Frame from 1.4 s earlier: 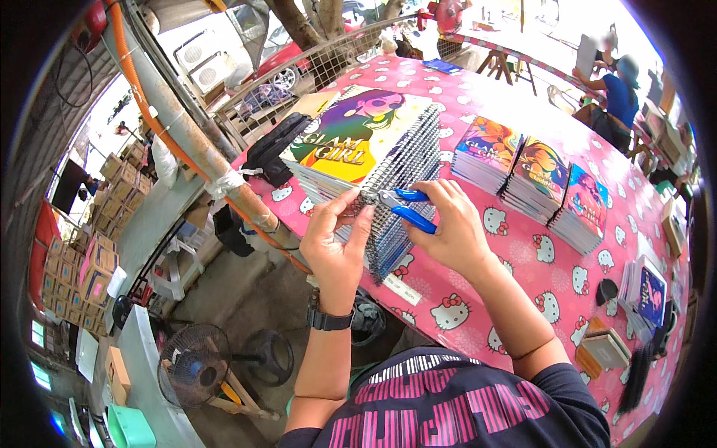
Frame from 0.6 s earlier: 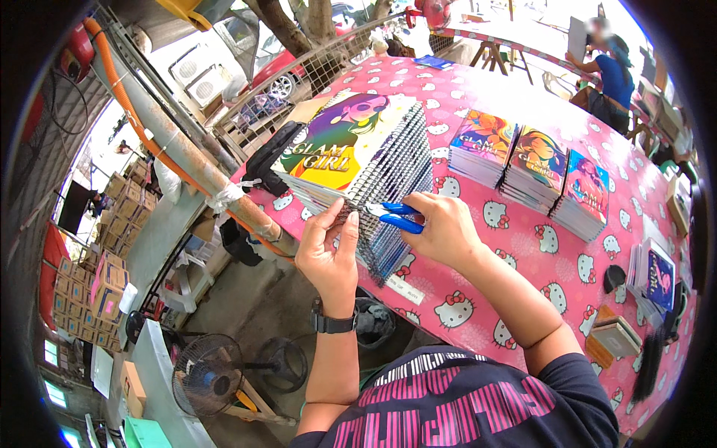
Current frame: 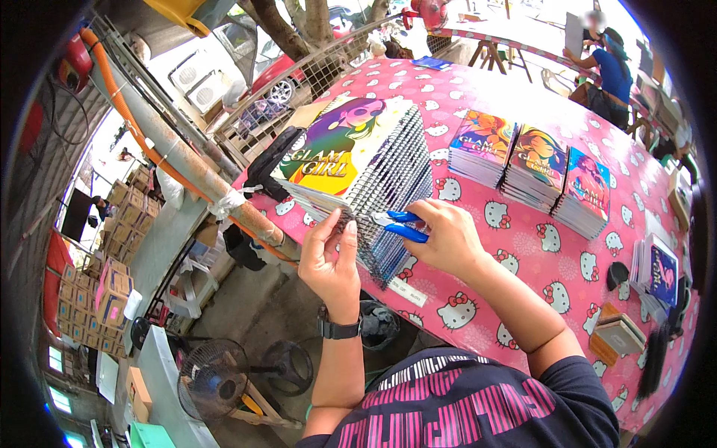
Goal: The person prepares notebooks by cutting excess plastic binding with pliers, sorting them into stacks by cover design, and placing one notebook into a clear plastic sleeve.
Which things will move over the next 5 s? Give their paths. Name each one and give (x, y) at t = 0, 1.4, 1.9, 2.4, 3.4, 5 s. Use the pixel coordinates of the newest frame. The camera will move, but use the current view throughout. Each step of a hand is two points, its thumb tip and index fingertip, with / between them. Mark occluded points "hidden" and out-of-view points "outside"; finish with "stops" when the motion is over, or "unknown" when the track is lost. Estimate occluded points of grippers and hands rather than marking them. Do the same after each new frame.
blue-handled cutting pliers: (397, 223) (399, 235) (401, 240) (402, 246) (440, 260) (401, 254)
left hand: (351, 227)/(335, 211) (359, 244)/(347, 232) (361, 248)/(349, 237) (362, 252)/(350, 241) (342, 298)/(325, 288) (370, 261)/(359, 253)
right hand: (412, 244)/(409, 214) (412, 254)/(411, 226) (414, 255)/(414, 231) (412, 256)/(416, 233) (446, 273)/(445, 255) (413, 270)/(416, 249)

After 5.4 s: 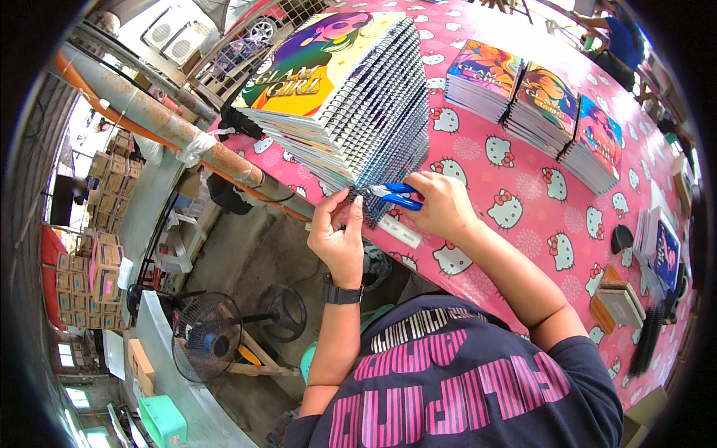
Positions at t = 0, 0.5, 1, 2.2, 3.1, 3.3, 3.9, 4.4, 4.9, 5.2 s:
blue-handled cutting pliers: (392, 193) (395, 197) (396, 201) (454, 220) (400, 196) (392, 197) (396, 201) (397, 202) (396, 206) (393, 207)
left hand: (356, 202)/(343, 192) (358, 203)/(345, 195) (359, 205)/(348, 199) (349, 254)/(337, 245) (365, 206)/(354, 198) (365, 206)/(354, 198) (361, 209)/(351, 201) stops
right hand: (405, 210)/(409, 187) (407, 214)/(411, 191) (412, 219)/(411, 193) (453, 232)/(455, 213) (414, 211)/(411, 181) (408, 214)/(409, 190) (407, 218)/(412, 196) (412, 221)/(413, 201) (406, 221)/(410, 202) (405, 213)/(410, 195)

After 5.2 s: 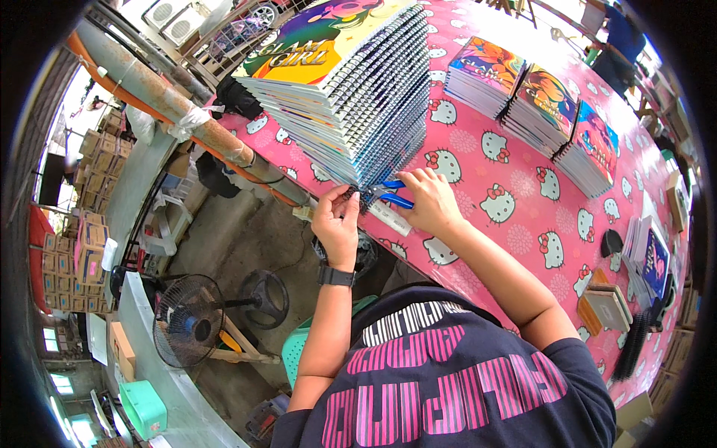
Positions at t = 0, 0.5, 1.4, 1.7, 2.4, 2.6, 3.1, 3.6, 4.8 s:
blue-handled cutting pliers: (387, 193) (386, 195) (388, 200) (389, 201) (483, 193) (508, 195) (512, 191) (516, 191) (385, 201)
left hand: (355, 194)/(345, 187) (357, 198)/(347, 191) (361, 200)/(354, 198) (363, 200)/(358, 200) (459, 247)/(455, 232) (462, 244)/(460, 236) (481, 245)/(475, 234) (375, 223)/(373, 227) (364, 203)/(354, 198)
right hand: (398, 199)/(404, 181) (398, 201)/(404, 183) (398, 212)/(403, 197) (399, 215)/(402, 199) (471, 189)/(477, 183) (491, 194)/(493, 189) (499, 190)/(497, 185) (507, 193)/(501, 187) (402, 215)/(401, 189)

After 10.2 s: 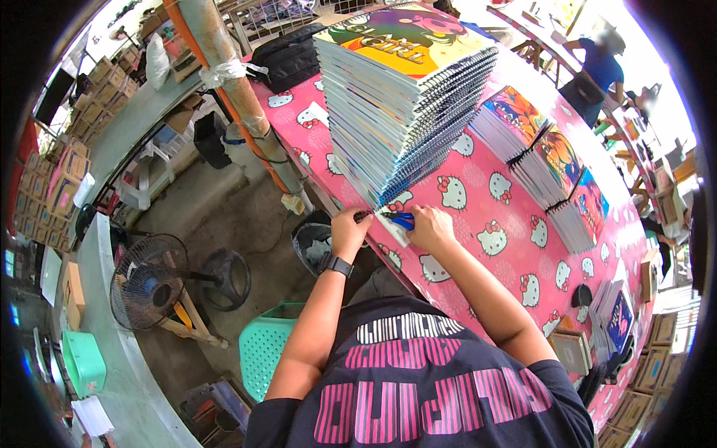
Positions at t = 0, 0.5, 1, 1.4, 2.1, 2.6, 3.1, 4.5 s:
blue-handled cutting pliers: (400, 220) (394, 216) (429, 228) (465, 231) (443, 137) (437, 148) (440, 144) (429, 163)
left hand: (371, 216)/(365, 211) (373, 216)/(367, 211) (311, 214)/(302, 210) (288, 179)/(283, 173) (391, 25)/(353, 21) (387, 24)/(347, 20) (393, 23)/(349, 21) (390, 20)/(355, 27)
right hand: (411, 232)/(414, 214) (406, 230)/(410, 210) (425, 243)/(434, 231) (463, 242)/(455, 229) (439, 163)/(452, 117) (447, 158)/(425, 142) (434, 167)/(447, 124) (433, 184)/(424, 152)

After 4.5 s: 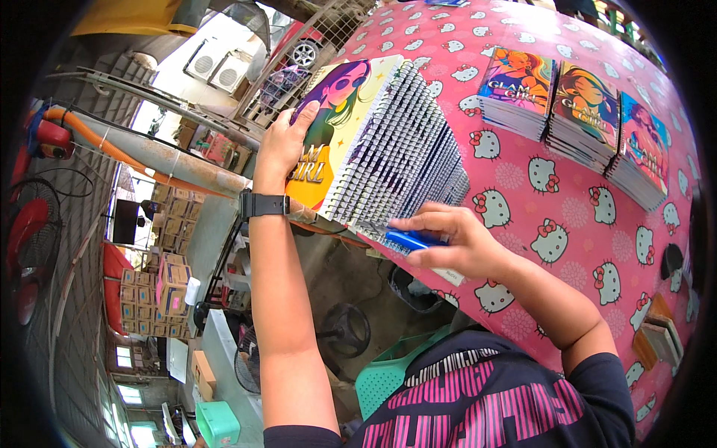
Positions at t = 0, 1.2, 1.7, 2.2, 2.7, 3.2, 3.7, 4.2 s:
blue-handled cutting pliers: (406, 237) (408, 240) (410, 242) (413, 245) (413, 245) (416, 250) stops
left hand: (313, 103)/(305, 115) (309, 102)/(306, 115) (309, 102)/(303, 116) (268, 95)/(273, 104) (259, 159)/(277, 140) stops
right hand: (415, 257)/(398, 227) (420, 257)/(403, 227) (424, 259)/(405, 220) (418, 267)/(408, 232) (420, 261)/(407, 230) (425, 267)/(414, 226) (421, 267)/(411, 237) (422, 269)/(413, 242)

